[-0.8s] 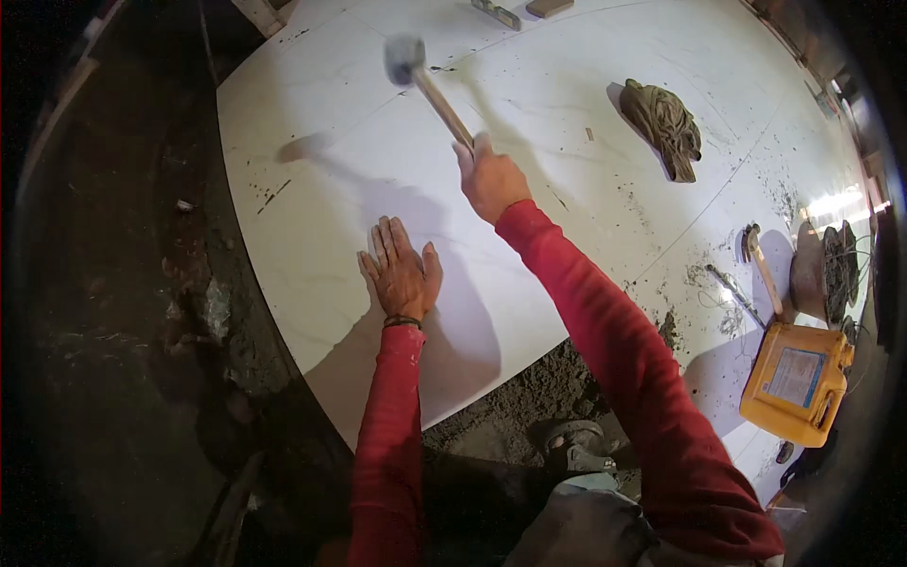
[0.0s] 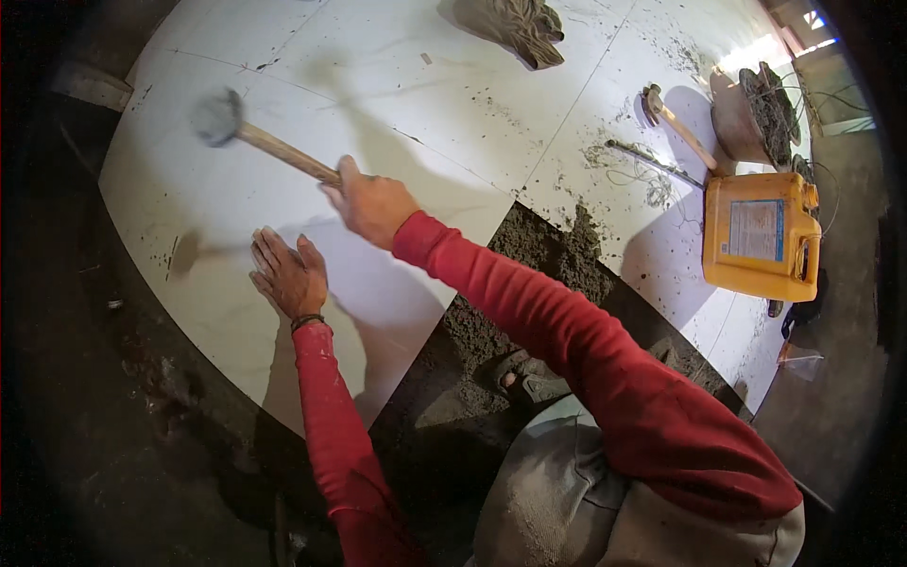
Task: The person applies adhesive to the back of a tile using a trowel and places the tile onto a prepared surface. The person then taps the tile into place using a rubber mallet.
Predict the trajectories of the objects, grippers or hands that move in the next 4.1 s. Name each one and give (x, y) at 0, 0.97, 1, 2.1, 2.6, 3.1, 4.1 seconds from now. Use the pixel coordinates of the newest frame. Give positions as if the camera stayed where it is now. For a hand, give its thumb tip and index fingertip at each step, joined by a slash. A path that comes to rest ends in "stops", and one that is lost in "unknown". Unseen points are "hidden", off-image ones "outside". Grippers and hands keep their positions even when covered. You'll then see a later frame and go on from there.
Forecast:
rubber mallet with wooden handle: (252, 135) (393, 206) (403, 208) (411, 164) (473, 220) (448, 179) (485, 209)
left hand: (302, 241)/(265, 230) (368, 297)/(333, 271) stops
right hand: (321, 190)/(347, 177) (451, 257)/(471, 246) (455, 260)/(474, 250) (493, 268)/(512, 255) (522, 282)/(539, 271) (514, 280)/(532, 266) (522, 273)/(539, 262)

